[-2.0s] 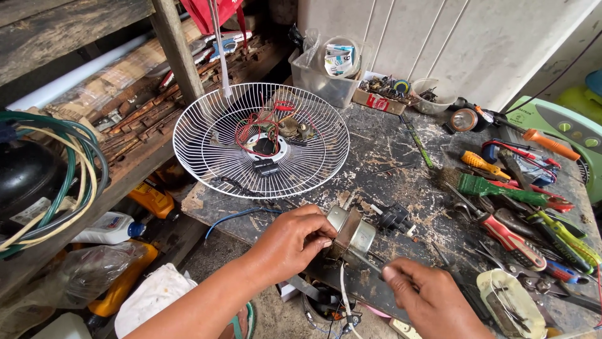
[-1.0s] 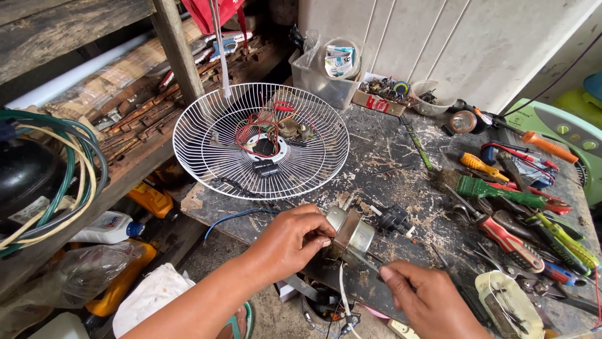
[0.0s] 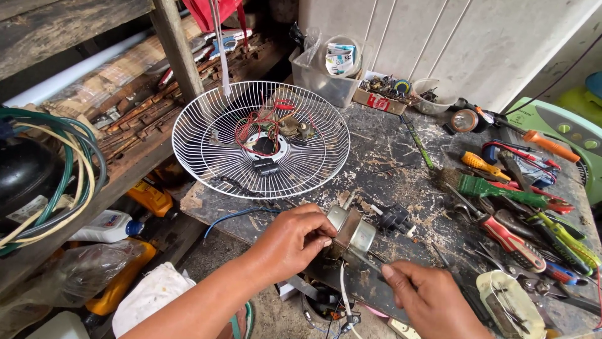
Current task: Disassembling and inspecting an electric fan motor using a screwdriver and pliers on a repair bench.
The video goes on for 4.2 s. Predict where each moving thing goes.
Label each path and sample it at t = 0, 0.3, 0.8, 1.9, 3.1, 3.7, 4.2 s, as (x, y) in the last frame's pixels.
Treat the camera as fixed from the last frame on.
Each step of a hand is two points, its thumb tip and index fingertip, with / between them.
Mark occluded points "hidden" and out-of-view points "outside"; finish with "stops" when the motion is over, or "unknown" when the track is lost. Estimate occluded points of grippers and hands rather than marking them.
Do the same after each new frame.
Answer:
black-handled screwdriver: (381, 271) (379, 271) (384, 273) (399, 237) (394, 236) (389, 237) (388, 234)
metal fan motor: (350, 233) (349, 234) (350, 234) (351, 239) (350, 239) (345, 241) (346, 244)
left hand: (326, 245)/(332, 240) (326, 244)/(333, 240) (327, 245)/(333, 240) (351, 208)/(350, 215) (341, 207)/(344, 213) (336, 204)/(338, 212) (336, 204)/(337, 215)
right hand: (386, 272)/(395, 290) (385, 273)/(395, 287) (383, 281)/(386, 272) (395, 245)/(398, 229) (395, 240)/(398, 248) (390, 240)/(389, 246) (392, 243)/(397, 235)

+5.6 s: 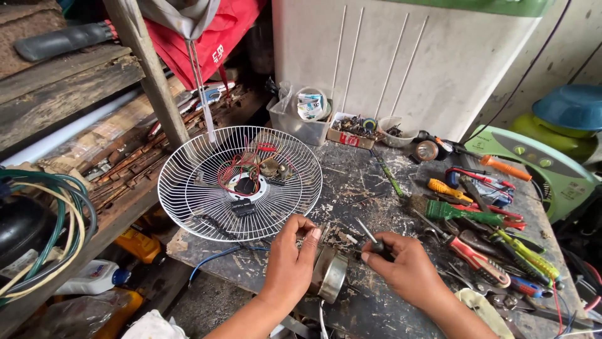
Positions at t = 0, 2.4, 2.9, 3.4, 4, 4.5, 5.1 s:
black-handled screwdriver: (376, 244) (398, 128) (413, 113) (424, 165) (408, 251) (396, 259) (393, 263)
right hand: (362, 254)/(363, 258) (406, 131)/(408, 135) (412, 122)/(415, 125) (401, 167)/(401, 172) (383, 244)/(384, 241) (388, 241)/(386, 234) (392, 251)/(386, 240)

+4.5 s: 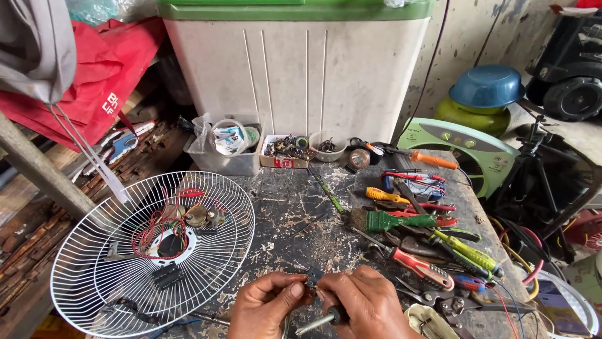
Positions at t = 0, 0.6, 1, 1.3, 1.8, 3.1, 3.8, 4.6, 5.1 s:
black-handled screwdriver: (333, 316) (333, 319) (354, 282) (352, 299) (353, 293) (342, 301) (342, 301) (341, 310) (343, 305)
small metal bolt: (312, 288) (313, 288) (318, 289) (319, 289) (318, 289) (286, 281) (286, 283) (287, 293) (287, 293)
left hand: (301, 290)/(302, 280) (305, 289)/(307, 283) (310, 294)/(310, 285) (310, 293)/(310, 285) (312, 302)/(313, 293) (280, 288)/(282, 277) (279, 288)/(281, 280) (281, 293)/(284, 288) (283, 294)/(285, 286)
right hand: (322, 296)/(319, 287) (331, 303)/(322, 292) (327, 281)/(329, 296) (323, 293)/(324, 294) (324, 295)/(328, 310) (349, 314)/(346, 294) (350, 314)/(349, 301) (351, 319)/(353, 305) (348, 319)/(353, 298)

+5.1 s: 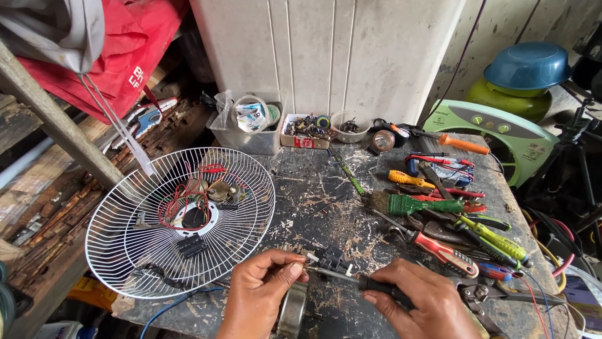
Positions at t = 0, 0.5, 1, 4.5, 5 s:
black-handled screwdriver: (362, 282) (359, 294) (364, 283) hidden (423, 273)
small metal bolt: (307, 267) (308, 272) (311, 271) (326, 291) hidden
left hand: (302, 269)/(305, 261) (302, 271)/(306, 263) (303, 273)/(306, 265) (318, 291)/(323, 281) (329, 299)/(336, 291)
right hand: (367, 297)/(372, 277) (367, 294)/(362, 294) (369, 296)/(366, 286) unknown

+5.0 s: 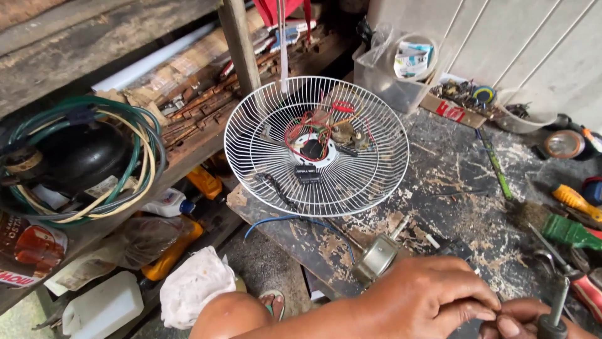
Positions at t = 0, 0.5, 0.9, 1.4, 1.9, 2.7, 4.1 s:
black-handled screwdriver: (553, 320) (514, 334) (519, 321) (522, 319) (512, 316) (495, 316) (514, 313)
small metal bolt: hidden hidden hidden (489, 305) (486, 304) (469, 298) (475, 298)
left hand: (483, 307)/(495, 302) (498, 300)/(460, 311) (498, 299)/(468, 300) (490, 290)/(473, 294) (489, 304)/(464, 308) (477, 285)/(456, 302) (477, 293)/(457, 301)
right hand: (506, 330)/(489, 314) (482, 328)/(485, 316) (478, 318)/(487, 306) (477, 314)/(484, 300) (477, 308)/(484, 307) (469, 308)/(476, 300) (474, 304)/(472, 305)

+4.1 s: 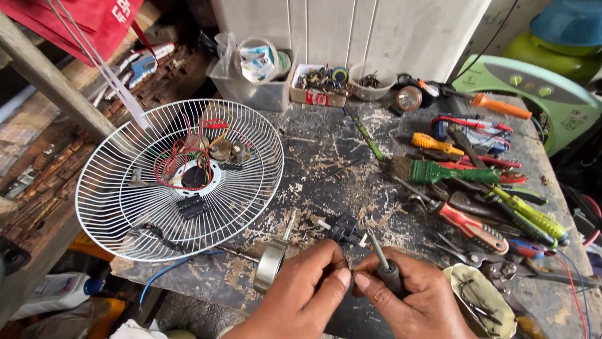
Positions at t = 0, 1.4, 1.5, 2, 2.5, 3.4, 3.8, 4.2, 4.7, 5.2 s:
black-handled screwdriver: (387, 269) (344, 255) (332, 255) (320, 245) (323, 233) (344, 264) (346, 266) (343, 263) stops
metal fan motor: (275, 266) (275, 266) (275, 266) (290, 278) (291, 273) stops
left hand: (349, 268)/(338, 281) (290, 238)/(299, 229) (284, 244)/(294, 235) (280, 256)/(287, 252) (280, 247)/(286, 247) (279, 247)/(285, 246) (281, 246)/(287, 247) (281, 243)/(284, 246) (278, 245)/(286, 246) (277, 246)/(287, 244)
right hand: (356, 276)/(356, 278) (333, 268)/(334, 267) (322, 267)/(323, 269) (308, 255)/(312, 260) (310, 255)/(311, 256) (349, 277)/(344, 254) (348, 278)/(342, 254) (348, 274)/(342, 251) (351, 268)/(342, 251) (349, 274)/(344, 248)

